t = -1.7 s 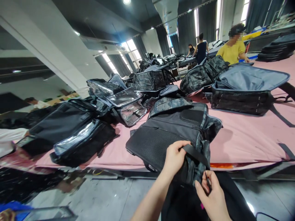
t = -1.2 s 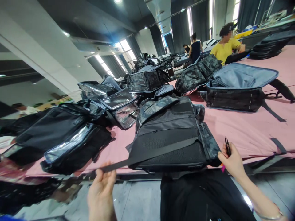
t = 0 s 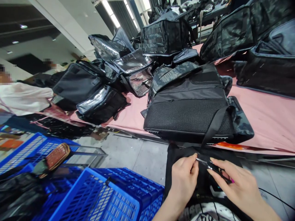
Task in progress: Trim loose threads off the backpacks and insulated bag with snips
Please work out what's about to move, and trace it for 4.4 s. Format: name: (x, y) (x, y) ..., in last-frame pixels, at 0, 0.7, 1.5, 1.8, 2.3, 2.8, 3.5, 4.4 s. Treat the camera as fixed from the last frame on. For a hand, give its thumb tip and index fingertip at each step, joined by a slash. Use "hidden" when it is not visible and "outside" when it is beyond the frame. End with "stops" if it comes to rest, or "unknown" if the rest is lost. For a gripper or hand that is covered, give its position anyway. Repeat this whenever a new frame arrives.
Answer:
black and camouflage backpack: (191, 104) (191, 104) (188, 105) (188, 105) (188, 105) (187, 105) (184, 109) (183, 119)
black thread snips with pink trim: (214, 168) (220, 172) (224, 178) (223, 178) (224, 176) (225, 176) (229, 138) (233, 99)
left hand: (194, 162)/(198, 157) (193, 162)/(198, 160) (196, 168)/(201, 166) (197, 169)/(203, 168) (197, 169)/(202, 167) (196, 168)/(202, 167) (190, 163)/(198, 162) (163, 134)/(164, 124)
right hand: (214, 171)/(213, 162) (220, 175)/(217, 168) (225, 185)/(218, 174) (224, 184)/(217, 175) (224, 181)/(218, 174) (223, 180)/(219, 175) unknown

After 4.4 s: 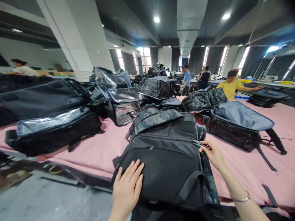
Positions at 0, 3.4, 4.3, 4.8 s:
black and camouflage backpack: (164, 160) (155, 157) (153, 163) (153, 162)
black thread snips with pink trim: (202, 145) (207, 164) (208, 169) (208, 205)
left hand: (140, 177)/(144, 164) (121, 159)/(120, 160) (186, 182)/(191, 171) (185, 195)/(191, 182)
right hand: (202, 146)/(200, 144) (198, 164)/(196, 159) (204, 168)/(205, 165) (206, 206)/(206, 201)

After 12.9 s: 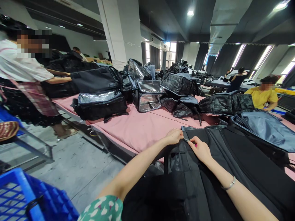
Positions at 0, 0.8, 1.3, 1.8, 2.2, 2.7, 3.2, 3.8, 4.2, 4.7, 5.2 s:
black thread snips with pink trim: (190, 142) (194, 142) (192, 144) (191, 143) (196, 141) (208, 174) (204, 180) stops
left hand: (182, 137)/(182, 138) (184, 140)/(183, 140) (182, 138)/(182, 139) (182, 138)/(182, 139) (191, 157)/(187, 163) (189, 164)/(188, 167) (188, 165)/(190, 164) (190, 166)/(189, 169) (184, 155)/(178, 171) (187, 160)/(187, 160) (187, 160)/(187, 161)
right hand: (189, 141)/(190, 143) (193, 141)/(194, 143) (191, 143)/(192, 144) (190, 143)/(191, 145) (193, 140)/(194, 142) (207, 175)/(207, 173) (204, 183)/(203, 182) stops

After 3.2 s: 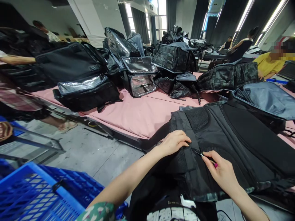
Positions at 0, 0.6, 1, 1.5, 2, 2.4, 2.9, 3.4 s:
black and camouflage backpack: (226, 149) (226, 149) (228, 151) (228, 151) (228, 151) (228, 151) (228, 149) (217, 135)
black thread snips with pink trim: (204, 156) (202, 155) (202, 155) (204, 156) (204, 155) (206, 156) (239, 165) (223, 166)
left hand: (188, 144)/(191, 143) (190, 145)/(189, 147) (183, 136)/(178, 152) (187, 139)/(187, 139) (187, 139)/(187, 140) (185, 143)/(187, 142) (188, 194)/(198, 189) (159, 140)/(160, 133)
right hand: (205, 158)/(204, 157) (203, 158)/(201, 157) (203, 157)/(202, 156) (204, 158)/(203, 158) (205, 157)/(203, 158) (205, 158)/(203, 158) (237, 163)/(234, 159) (225, 169)/(222, 162)

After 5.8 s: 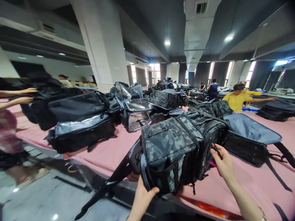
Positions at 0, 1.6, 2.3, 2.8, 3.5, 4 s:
black and camouflage backpack: (182, 147) (171, 157) (170, 155) (171, 158) (175, 159) (174, 163)
black thread snips with pink trim: (217, 151) hidden (184, 192) (183, 192) (184, 198) (184, 198)
left hand: (160, 188)/(154, 176) (133, 180)/(131, 179) (138, 174)/(139, 179) (142, 175)/(143, 178) (135, 146)/(135, 141) (124, 134)/(126, 137)

